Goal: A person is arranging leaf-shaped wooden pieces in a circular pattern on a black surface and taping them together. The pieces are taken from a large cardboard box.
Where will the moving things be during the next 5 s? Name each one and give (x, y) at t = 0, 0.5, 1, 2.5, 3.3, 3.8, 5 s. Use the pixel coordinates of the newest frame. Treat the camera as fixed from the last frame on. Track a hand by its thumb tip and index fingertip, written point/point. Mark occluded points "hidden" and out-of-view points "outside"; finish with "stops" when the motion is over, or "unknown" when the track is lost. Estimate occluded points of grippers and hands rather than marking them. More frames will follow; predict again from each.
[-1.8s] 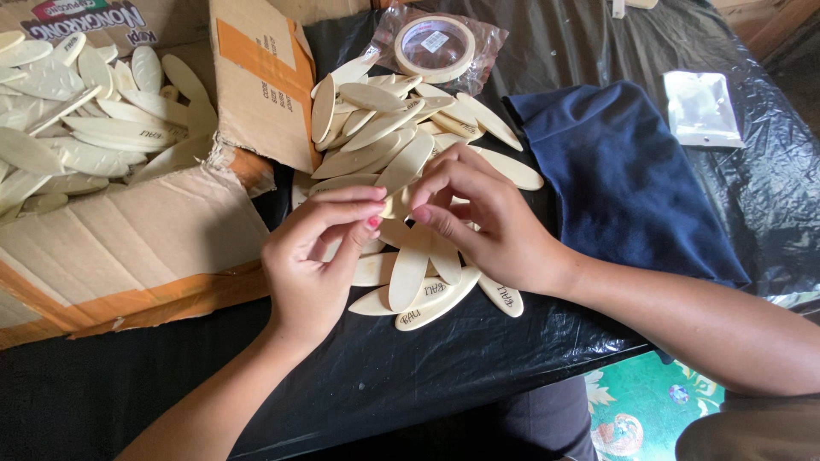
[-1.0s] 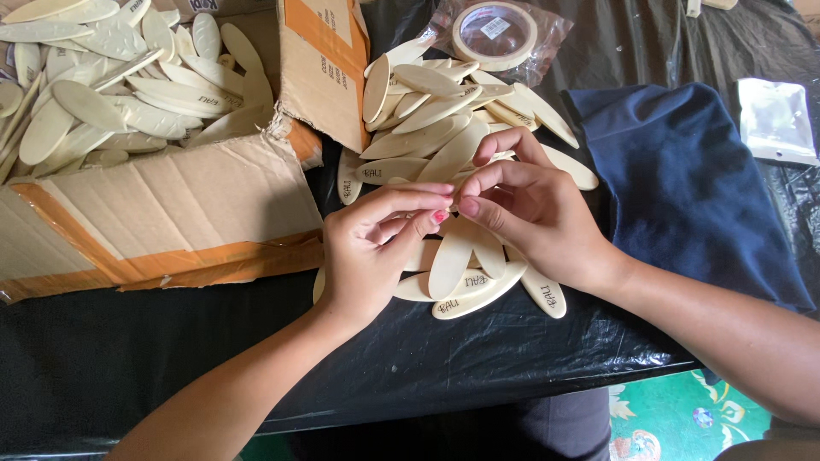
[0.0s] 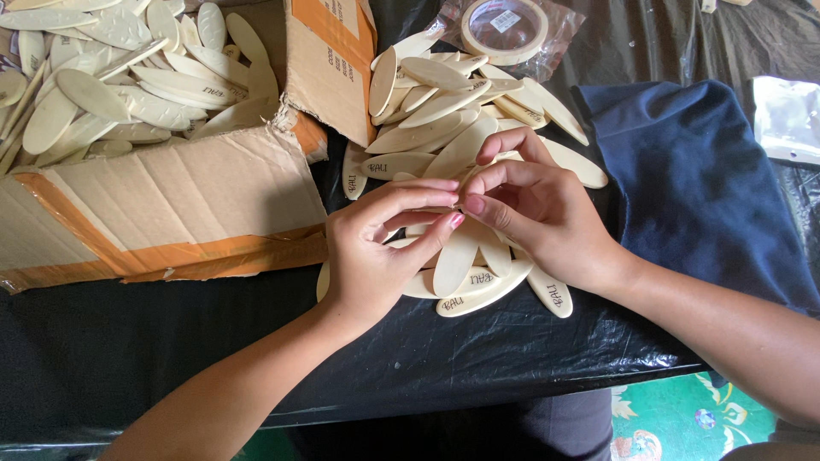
leaf-shaped wooden piece: (425, 211) (427, 211) (402, 211) (407, 249) (385, 225) (370, 209) (430, 289)
small piece of white tape: hidden hidden hidden (460, 227) (481, 208) (493, 196) (486, 201)
left hand: (457, 217)/(457, 197) (458, 218)/(454, 199) (441, 203)/(440, 188) (453, 226)/(448, 224) (444, 219)/(438, 216) (419, 190)/(416, 191) (467, 385)/(518, 329)
right hand: (468, 201)/(460, 203) (470, 201)/(461, 203) (475, 197)/(460, 188) (468, 229)/(467, 223) (456, 271)/(472, 252) (481, 196)/(478, 196) (474, 203)/(475, 202)

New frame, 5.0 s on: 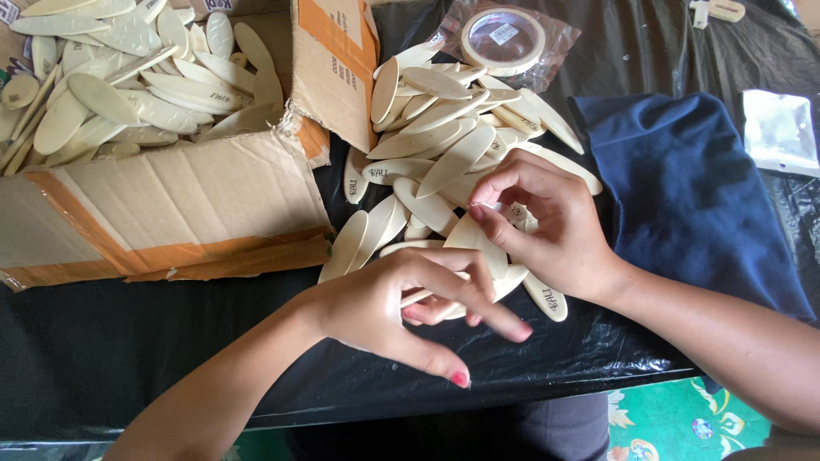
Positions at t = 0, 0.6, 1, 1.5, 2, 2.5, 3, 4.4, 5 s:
leaf-shaped wooden piece: (430, 291) (409, 247) (411, 226) (412, 172) (453, 197) (460, 203) (445, 216) (439, 222) (438, 222)
small piece of white tape: (486, 206) (494, 171) (501, 179) (475, 212) (484, 210) (486, 197) (468, 211) stops
left hand: (466, 385)/(516, 330) (395, 261)/(421, 190) (403, 222)/(414, 161) (414, 184)/(403, 162) (440, 209)/(447, 181) (451, 215)/(456, 194) (448, 219)/(460, 208) stops
right hand: (474, 208)/(475, 207) (498, 183)/(493, 166) (508, 187)/(504, 170) (486, 209)/(480, 207) (491, 209)/(484, 208) (496, 203)/(487, 193) (478, 212)/(478, 206) (468, 211)/(469, 203) (469, 213)/(469, 204)

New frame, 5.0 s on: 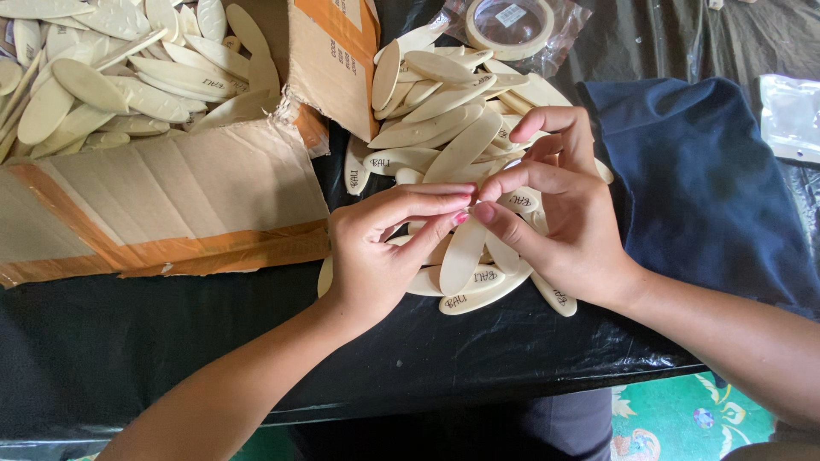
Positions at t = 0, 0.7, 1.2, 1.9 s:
leaf-shaped wooden piece: (445, 214) (444, 212) (444, 210) (420, 198)
left hand: (460, 214)/(466, 203) (458, 212)/(464, 201) (460, 216)/(463, 201) (451, 198)/(441, 171)
right hand: (477, 205)/(477, 195) (475, 206)/(475, 197) (473, 202)/(476, 194) (474, 199)/(460, 186)

